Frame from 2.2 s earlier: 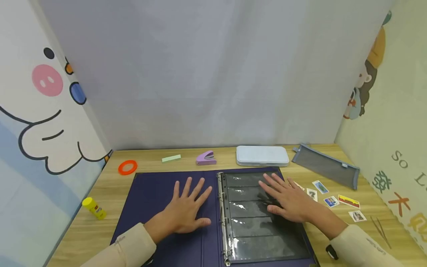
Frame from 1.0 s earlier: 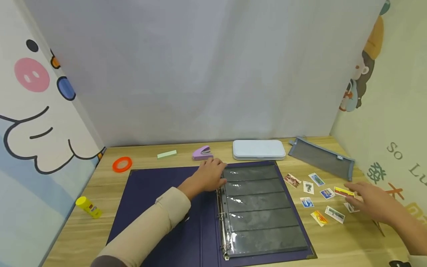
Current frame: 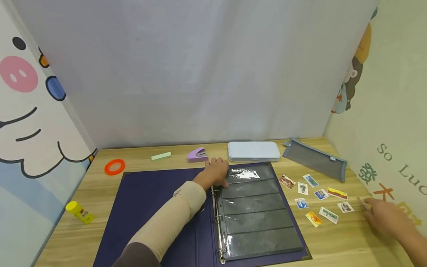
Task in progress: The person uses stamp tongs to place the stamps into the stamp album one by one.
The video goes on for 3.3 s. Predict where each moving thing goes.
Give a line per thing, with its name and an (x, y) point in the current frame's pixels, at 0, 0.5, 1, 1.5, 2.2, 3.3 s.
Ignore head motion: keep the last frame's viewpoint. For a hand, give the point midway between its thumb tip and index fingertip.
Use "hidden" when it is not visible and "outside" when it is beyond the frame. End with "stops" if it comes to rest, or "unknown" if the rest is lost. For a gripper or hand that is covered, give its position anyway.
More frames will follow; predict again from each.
metal stamp tongs: (346, 199) (327, 181) (299, 178) (296, 177) (265, 152) (239, 169)
reddish-brown stamp: (287, 182) (287, 182) (287, 182) (289, 180) (256, 157) (237, 177)

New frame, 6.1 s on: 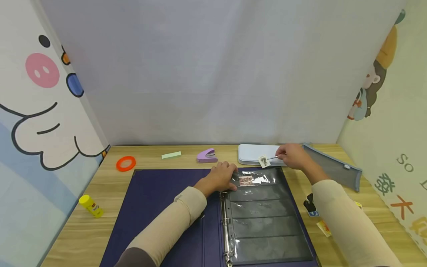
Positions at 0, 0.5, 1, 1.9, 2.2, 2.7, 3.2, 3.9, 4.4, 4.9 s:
metal stamp tongs: (274, 157) (273, 163) (273, 167) (270, 167) (267, 167) (267, 169) (275, 163) (314, 197) (330, 210) (323, 210)
white stamp with dark figure: (264, 161) (263, 169) (264, 173) (262, 177) stops
left hand: (233, 178) (233, 178) (233, 178) (233, 178) (233, 178) (233, 178) (234, 177) (236, 189) (236, 192) (235, 193)
right hand: (271, 155) (269, 159) (270, 163) (267, 164) (264, 163) (264, 164) (272, 161) (309, 192) (323, 205) (318, 205)

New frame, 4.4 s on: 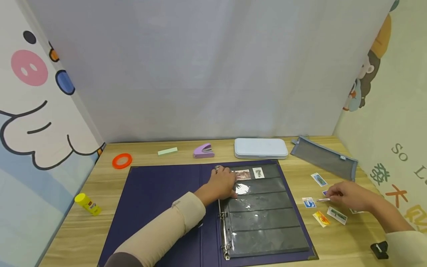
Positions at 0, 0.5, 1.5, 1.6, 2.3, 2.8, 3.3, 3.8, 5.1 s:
metal stamp tongs: (324, 200) (317, 200) (306, 174) (296, 170) (255, 174) (249, 180) (276, 166) (323, 173) (331, 182)
small blue and white stamp: (309, 202) (304, 202) (292, 174) (283, 171) (247, 184) (244, 190) stops
right hand: (318, 195) (313, 196) (300, 172) (291, 167) (251, 169) (246, 173) (273, 163) (316, 171) (326, 180)

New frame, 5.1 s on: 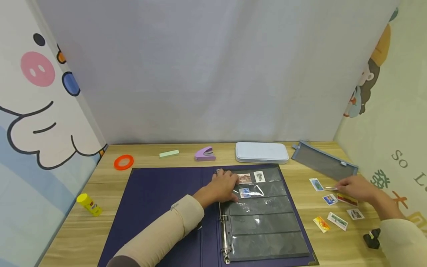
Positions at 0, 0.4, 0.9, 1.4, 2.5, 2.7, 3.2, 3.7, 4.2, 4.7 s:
metal stamp tongs: (332, 188) (323, 186) (312, 175) (284, 169) (267, 182) (268, 183) (290, 171) (323, 187) (344, 198) (343, 198)
light blue-green rectangular stamp: (316, 185) (310, 182) (299, 173) (272, 171) (262, 192) stops
left hand: (234, 189) (234, 189) (234, 189) (235, 189) (235, 188) (235, 189) (235, 185) (237, 200) (233, 206) (235, 207)
right hand: (326, 185) (317, 183) (306, 173) (281, 166) (262, 176) (263, 176) (285, 169) (318, 184) (336, 195) (336, 194)

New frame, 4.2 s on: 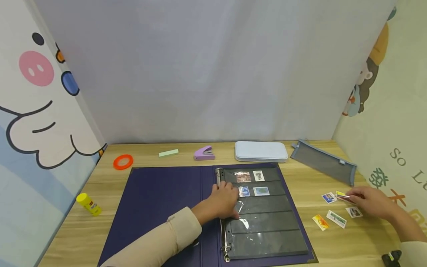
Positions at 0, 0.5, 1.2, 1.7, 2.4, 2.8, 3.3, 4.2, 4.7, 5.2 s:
metal stamp tongs: (343, 197) (342, 197) (325, 188) (286, 180) (255, 188) (252, 197) (259, 188) (330, 213) (329, 218) (318, 200)
dark blue stamp with red detail: (330, 197) (330, 197) (316, 192) (278, 186) (249, 198) (248, 206) stops
yellow-orange stamp: (321, 222) (321, 222) (321, 222) (321, 222) (321, 222) (321, 222) (321, 222) (321, 222) (318, 223) (305, 205)
right hand: (335, 193) (335, 193) (318, 184) (281, 176) (251, 184) (249, 191) (256, 184) (324, 207) (322, 212) (311, 195)

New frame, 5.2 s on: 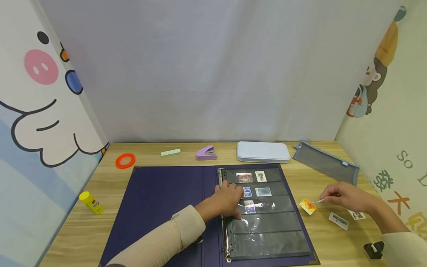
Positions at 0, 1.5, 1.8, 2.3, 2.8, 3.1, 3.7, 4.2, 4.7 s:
metal stamp tongs: (320, 201) (271, 196) (270, 196) (287, 188) (332, 202) (347, 211) (350, 218) (330, 200) (284, 193)
yellow-orange stamp: (308, 206) (267, 207) stops
long white and green stamp: (339, 220) (339, 220) (339, 220) (339, 220) (339, 220) (339, 220) (339, 220) (319, 202) (276, 200)
left hand: (237, 204) (237, 205) (237, 204) (241, 203) (238, 219) stops
right hand: (313, 196) (267, 190) (266, 190) (284, 184) (326, 198) (341, 206) (343, 212) (322, 195) (280, 189)

